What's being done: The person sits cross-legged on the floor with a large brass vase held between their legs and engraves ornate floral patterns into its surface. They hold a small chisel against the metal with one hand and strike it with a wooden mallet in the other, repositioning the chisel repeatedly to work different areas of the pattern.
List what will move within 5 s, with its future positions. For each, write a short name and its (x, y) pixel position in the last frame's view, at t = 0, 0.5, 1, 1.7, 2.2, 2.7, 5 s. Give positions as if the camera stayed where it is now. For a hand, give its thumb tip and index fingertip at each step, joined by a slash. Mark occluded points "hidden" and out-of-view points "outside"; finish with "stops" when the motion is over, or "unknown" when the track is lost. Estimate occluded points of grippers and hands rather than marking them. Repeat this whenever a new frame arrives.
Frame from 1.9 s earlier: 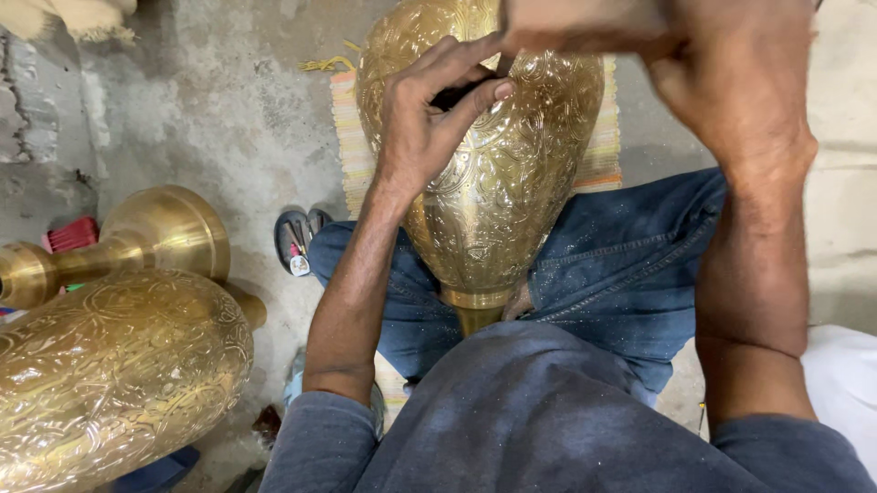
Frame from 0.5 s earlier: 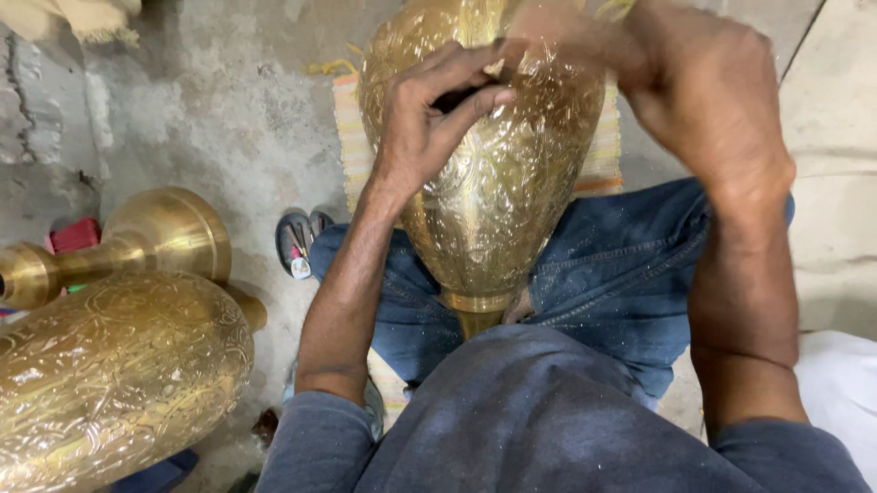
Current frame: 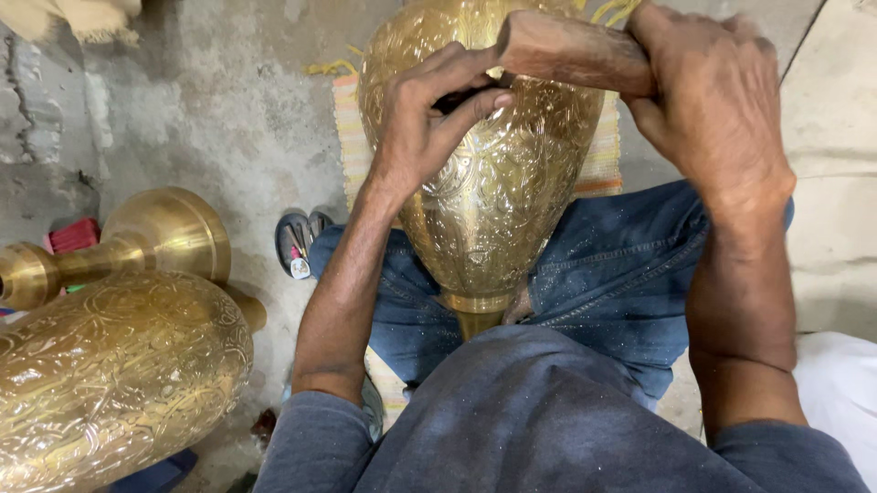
small metal chisel: (506, 78) (508, 77) (509, 81) (516, 74) (510, 66) (509, 62) (476, 77)
wooden mallet stick: (614, 62) (617, 66) (619, 68) (645, 64) (742, 34) (655, 22) hidden
left hand: (507, 103)/(503, 50) (508, 103)/(505, 49) (509, 105)/(508, 52) (510, 106)/(510, 53) (511, 96)/(502, 44) (510, 95)/(504, 42) (487, 105)/(464, 74)
right hand: (638, 73)/(655, 64) (629, 75)/(650, 74) (646, 93)/(653, 67) (624, 90)/(652, 60) (705, 50)/(731, 58) (711, 22)/(708, 22) unknown

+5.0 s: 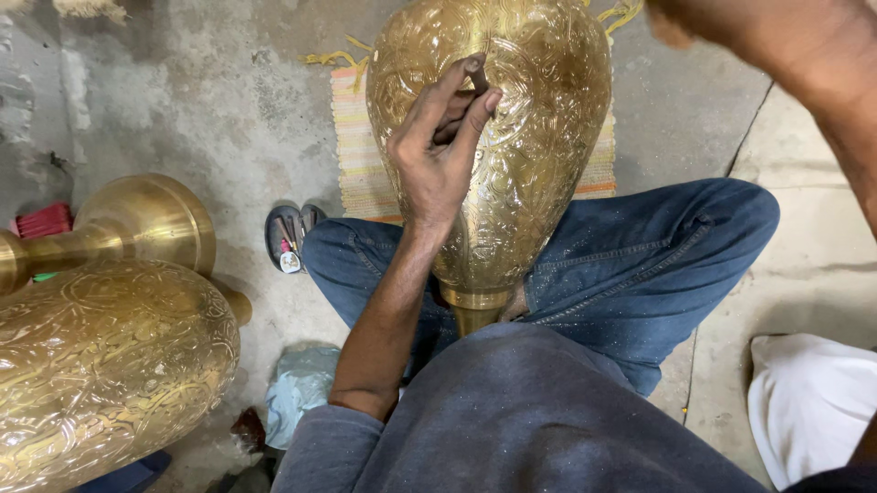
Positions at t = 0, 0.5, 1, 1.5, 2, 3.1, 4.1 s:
small metal chisel: (478, 75) (480, 74) (483, 77) (484, 79) (487, 89) (473, 119) (509, 64)
wooden mallet stick: hidden hidden hidden (622, 16) (604, 20) (591, 65) (622, 53)
left hand: (488, 104)/(466, 72) (490, 102)/(467, 67) (490, 105)/(471, 66) (490, 109)/(472, 70) (491, 109)/(476, 70) (473, 130)/(471, 112) (502, 94)/(513, 54)

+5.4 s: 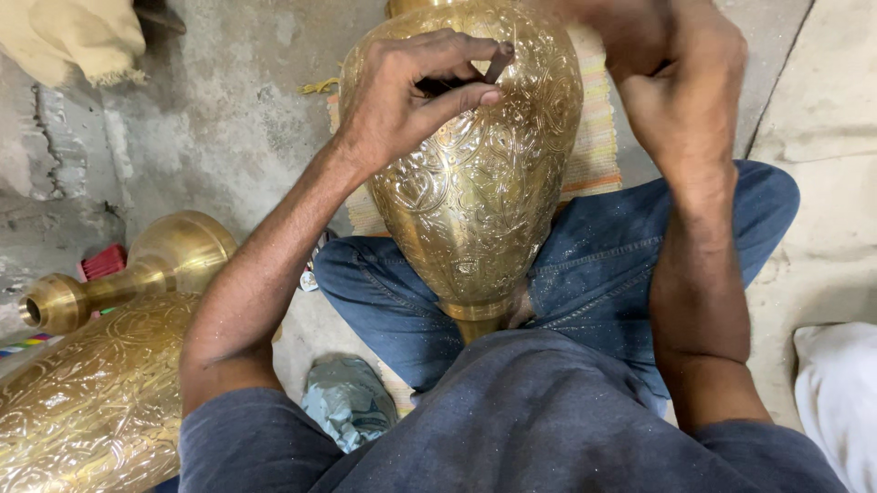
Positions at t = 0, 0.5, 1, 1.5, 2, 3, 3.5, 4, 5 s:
small metal chisel: (496, 66) (495, 66) (496, 67) (499, 65) (507, 64) (508, 66) (513, 64) stops
wooden mallet stick: (628, 27) (603, 47) (605, 56) (613, 60) (617, 59) (614, 73) (613, 80) stops
left hand: (492, 99)/(496, 57) (493, 100)/(494, 63) (491, 99)/(497, 53) (497, 95)/(501, 49) (502, 99)/(508, 44) (504, 100)/(513, 44) (505, 100)/(517, 46) stops
right hand: (615, 61)/(628, 32) (614, 71)/(636, 62) (619, 79)/(635, 66) (621, 81)/(635, 71) (614, 72)/(634, 73) (625, 90)/(642, 81) (633, 106)/(643, 92) (623, 117)/(635, 100) (635, 125)/(646, 106)

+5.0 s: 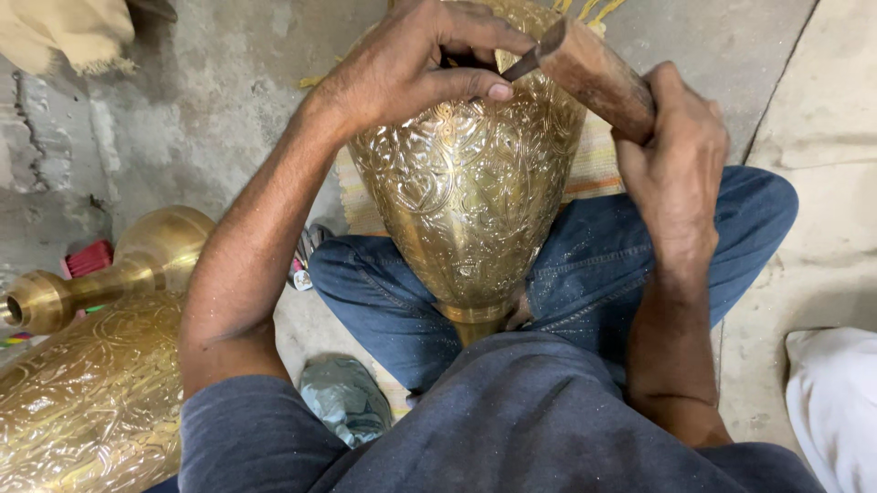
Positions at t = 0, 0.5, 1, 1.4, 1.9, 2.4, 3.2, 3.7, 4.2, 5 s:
small metal chisel: (521, 66) (523, 66) (523, 69) (524, 69) (527, 57) (317, 99) (344, 132) (507, 22) (496, 29) (506, 52)
wooden mallet stick: (614, 89) (614, 94) (613, 94) (678, 74) (648, 61) (632, 125) (586, 155) (616, 4) outside outside
left hand: (507, 99)/(525, 46) (509, 99)/(530, 48) (508, 100)/(531, 50) (508, 100)/(534, 50) (510, 87)/(539, 33) (311, 71)/(298, 53) (346, 120)/(351, 110) (506, 54)/(500, 5) (497, 61)/(496, 11) (506, 87)/(506, 37)
right hand: (635, 128)/(647, 110) (625, 126)/(646, 118) (617, 130)/(643, 118) (628, 119)/(647, 114) (625, 98)/(639, 98) (598, 102)/(609, 78) (575, 107)/(555, 95) (586, 44)/outside outside outside

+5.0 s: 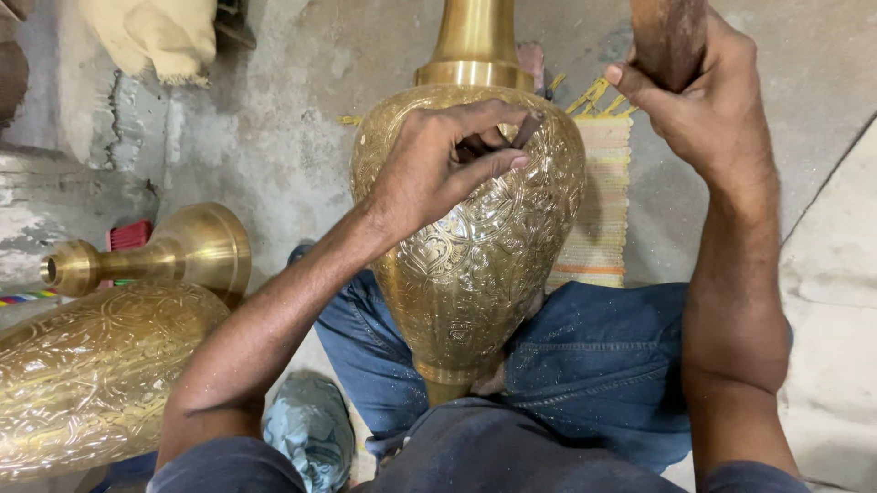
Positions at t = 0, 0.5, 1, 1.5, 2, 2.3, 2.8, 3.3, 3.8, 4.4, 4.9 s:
wooden mallet stick: (669, 41) (632, 73) (600, 110) (603, 111) (602, 109) (622, 73) (638, 76) (608, 81) (642, 81) (598, 91) (625, 74)
right hand: (620, 86)/(639, 63) (604, 111)/(625, 100) (599, 119)/(621, 114) (597, 126)/(611, 105) (606, 122)/(615, 103) (599, 113)/(612, 106) (593, 103)/(607, 97) (594, 110)/(609, 110) (593, 99)/(611, 93) (593, 111)/(606, 79) (606, 98)/(622, 99)

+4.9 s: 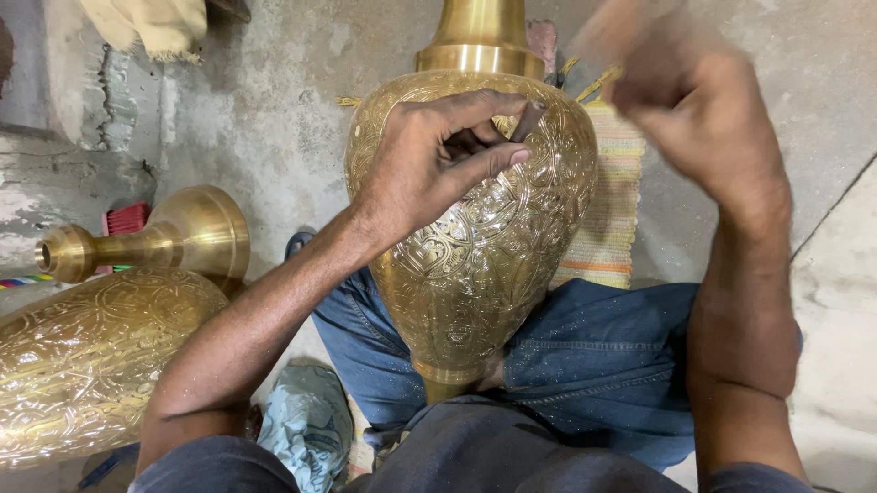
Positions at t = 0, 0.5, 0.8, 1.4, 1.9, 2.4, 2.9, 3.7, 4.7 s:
wooden mallet stick: (644, 58) (682, 58) (632, 64) (625, 73) (622, 47) (617, 48) (690, 32) (616, 62) (601, 89)
left hand: (517, 162)/(524, 105) (520, 159)/(524, 108) (519, 160)/(526, 109) (521, 159)/(528, 110) (510, 138)/(515, 93) (511, 147)/(520, 97) stops
right hand: (622, 84)/(639, 86) (619, 79)/(634, 76) (606, 106)/(623, 80) (606, 101)/(622, 88) (604, 84)/(633, 4) (614, 70)/(638, 38) (628, 60)/(651, 49) (607, 101)/(622, 89) (604, 111)/(620, 91)

